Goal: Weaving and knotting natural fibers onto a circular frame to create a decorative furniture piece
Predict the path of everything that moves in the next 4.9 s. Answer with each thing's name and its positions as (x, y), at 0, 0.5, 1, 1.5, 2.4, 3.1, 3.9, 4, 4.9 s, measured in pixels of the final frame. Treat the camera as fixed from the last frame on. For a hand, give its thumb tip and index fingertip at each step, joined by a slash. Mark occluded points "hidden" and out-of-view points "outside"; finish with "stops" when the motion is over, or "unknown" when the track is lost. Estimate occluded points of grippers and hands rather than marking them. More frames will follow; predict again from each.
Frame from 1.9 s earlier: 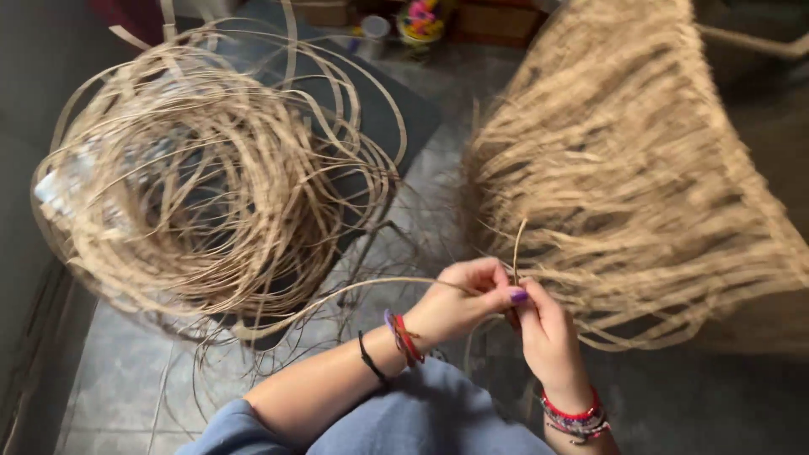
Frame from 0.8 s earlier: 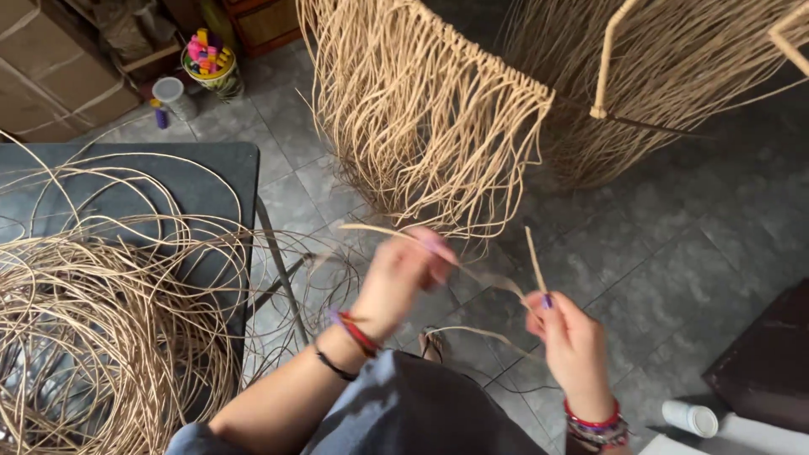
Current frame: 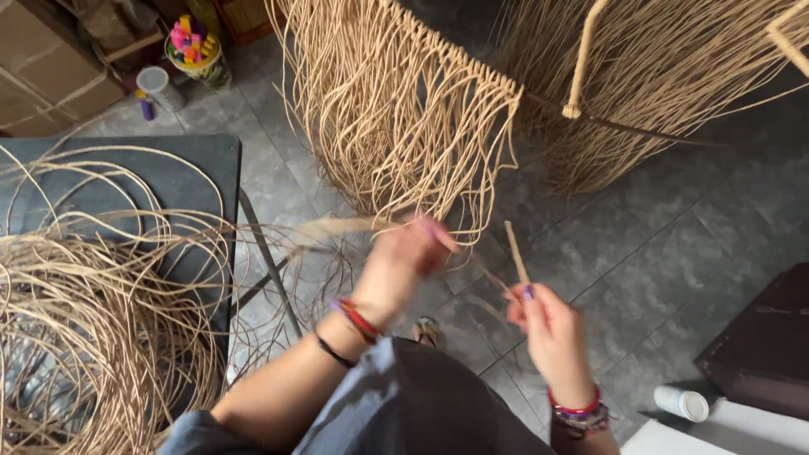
long tan fiber strand: (487, 272) (476, 278) (465, 265) (495, 309) (500, 264) (492, 237) (511, 242) (517, 231) (497, 173)
left hand: (427, 218)/(455, 252) (450, 239)/(477, 280) (467, 272)/(508, 270) (494, 312)/(514, 245) (456, 273)/(469, 268) (410, 248)/(404, 241) (512, 248)/(507, 198) (496, 241)/(498, 238) (462, 182)/(466, 176)
right hand: (527, 297)/(509, 298) (497, 287)/(499, 319) (482, 287)/(474, 313) (496, 284)/(496, 295) (538, 271)/(527, 266) (578, 249)/(571, 259) (506, 243)/(521, 246) (530, 225)/(524, 229) (545, 178)/(540, 185)

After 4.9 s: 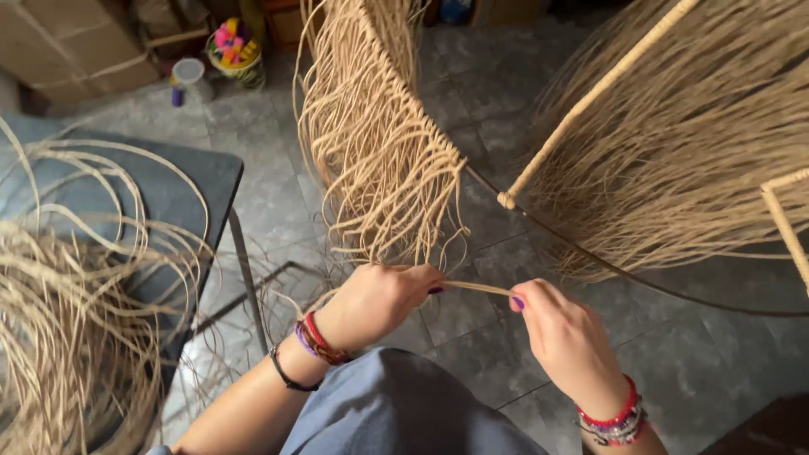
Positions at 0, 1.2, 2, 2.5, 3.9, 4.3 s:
long tan fiber strand: (475, 287) (483, 206) (504, 197) (491, 218) (469, 199) (472, 206)
left hand: (435, 290)/(442, 283) (470, 221)/(462, 228) (510, 180)/(497, 167) (464, 239)/(469, 220) (396, 122)/(407, 116) (362, 119)/(362, 117)
right hand: (525, 304)/(518, 309) (478, 201)/(499, 162) (507, 227)/(517, 216) (491, 247)/(479, 259) (473, 227)/(456, 232) (478, 231)/(460, 238)

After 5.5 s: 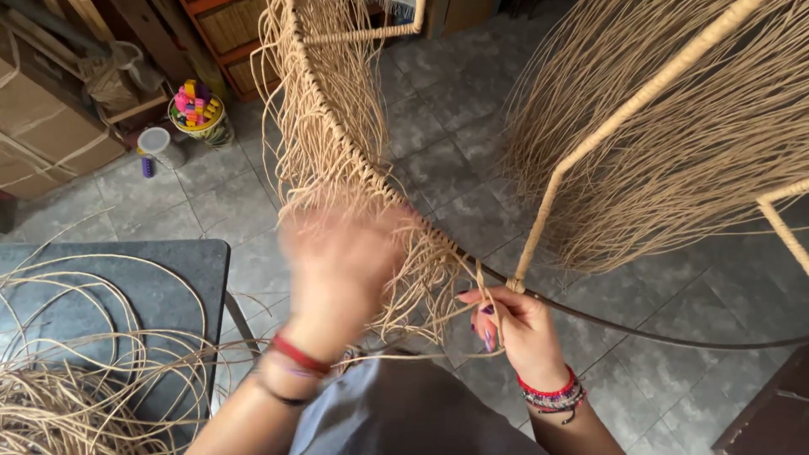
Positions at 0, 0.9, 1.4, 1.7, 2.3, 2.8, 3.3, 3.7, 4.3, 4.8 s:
long tan fiber strand: (478, 281) (478, 284) (447, 313) (473, 273) (482, 272) (451, 299) (426, 294) (377, 269) (443, 266) (449, 267)
left hand: (370, 255)/(409, 234) (435, 279)/(464, 268) (468, 311)/(500, 292) (472, 203)/(455, 253) (461, 154)/(452, 198) (446, 332)/(452, 369) (433, 320)/(422, 355) (384, 287)/(384, 300) (457, 252)/(484, 233) (502, 255)/(510, 231)
right hand: (485, 301)/(465, 300) (486, 306)/(465, 301) (482, 296)/(486, 327) (479, 326)/(490, 314) (480, 336)/(463, 340) (460, 362)/(453, 340) (484, 287)/(482, 281) (468, 276)/(458, 263) (480, 224)/(475, 206) (511, 217)/(485, 202)

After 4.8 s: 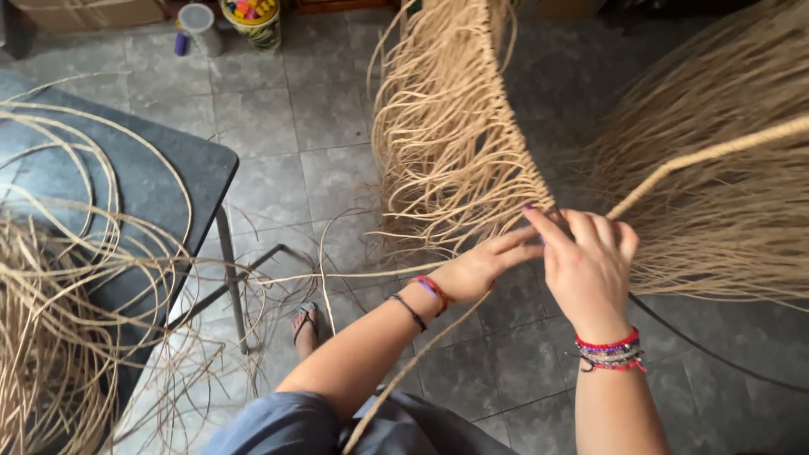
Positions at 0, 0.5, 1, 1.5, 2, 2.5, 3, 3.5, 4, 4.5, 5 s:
long tan fiber strand: (461, 268) (401, 257) (340, 247) (387, 223) (435, 251) (426, 267) hidden hidden hidden hidden hidden
long tan fiber strand: hidden hidden hidden hidden hidden hidden hidden outside outside outside (27, 414)
left hand: (520, 276)/(539, 255) (379, 277)/(377, 250) (333, 261)/(330, 243) (387, 223)/(394, 216) (427, 262)/(435, 251) (280, 290)/(288, 276) (52, 332)/(57, 314) outside outside outside outside
right hand: (549, 242)/(529, 215) (535, 240)/(527, 202) (481, 223)/(479, 180) (434, 228)/(444, 178) (445, 243)/(450, 204) (341, 322)/(316, 282) (243, 305)/(215, 277) (55, 310)/(14, 288) outside outside (22, 307)/(44, 337)

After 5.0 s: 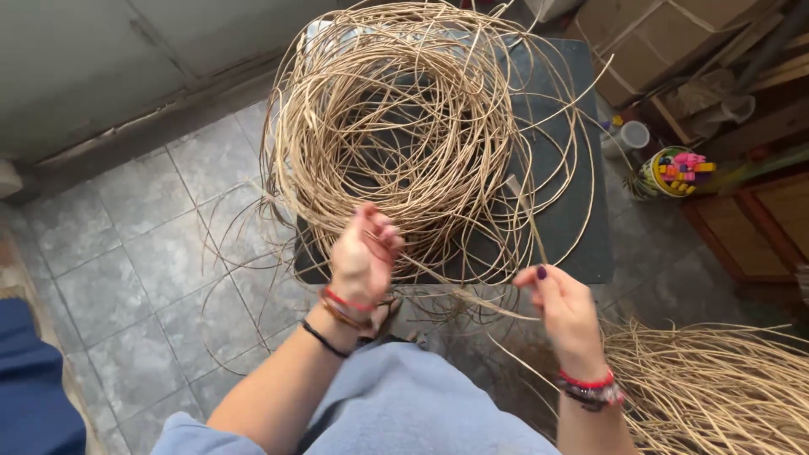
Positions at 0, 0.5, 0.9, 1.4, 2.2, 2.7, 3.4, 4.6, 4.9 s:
long tan fiber strand: (461, 293) (482, 273) (506, 276) (517, 286) (510, 258) (536, 266) (562, 316) outside outside
left hand: (371, 213)/(382, 214) (459, 272)/(492, 266) (513, 281)/(522, 286) (519, 291)/(536, 306) (422, 197)/(436, 206) (462, 206)/(470, 216) (514, 256)/(529, 271) outside outside
right hand: (544, 268)/(518, 282) (511, 283)/(485, 279) (529, 287)/(516, 266) (542, 315)/(534, 286) (609, 340)/(595, 315) (601, 355)/(592, 320) (596, 378)/(588, 341) outside outside

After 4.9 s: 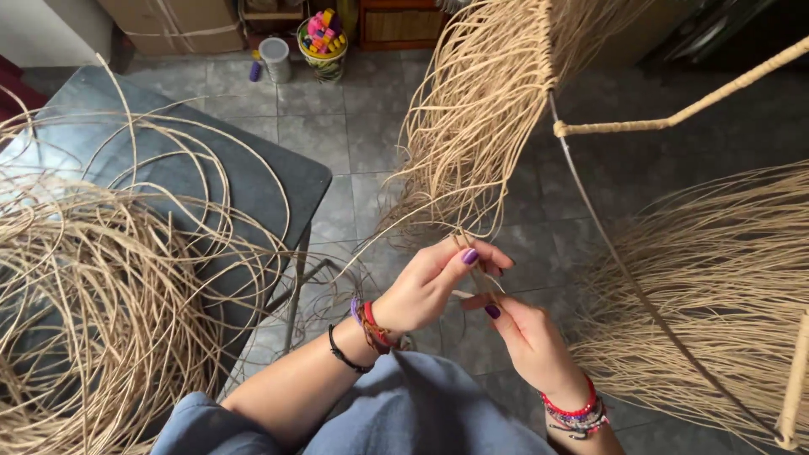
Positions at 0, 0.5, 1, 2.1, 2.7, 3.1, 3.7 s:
long tan fiber strand: (480, 276) (575, 278) (595, 305) (574, 386) (591, 409) (585, 428) (601, 453)
left hand: (473, 252)/(506, 262) (563, 224)/(605, 225) (574, 289)/(622, 256) (541, 374)/(555, 372) (531, 407)/(545, 393) (575, 443)/(584, 408) (542, 417)/(547, 416)
right hand: (491, 307)/(467, 306) (563, 316)/(548, 342) (576, 338)/(554, 360) (596, 415)/(585, 405) (632, 439)/(620, 431) (599, 436)/(597, 443) outside

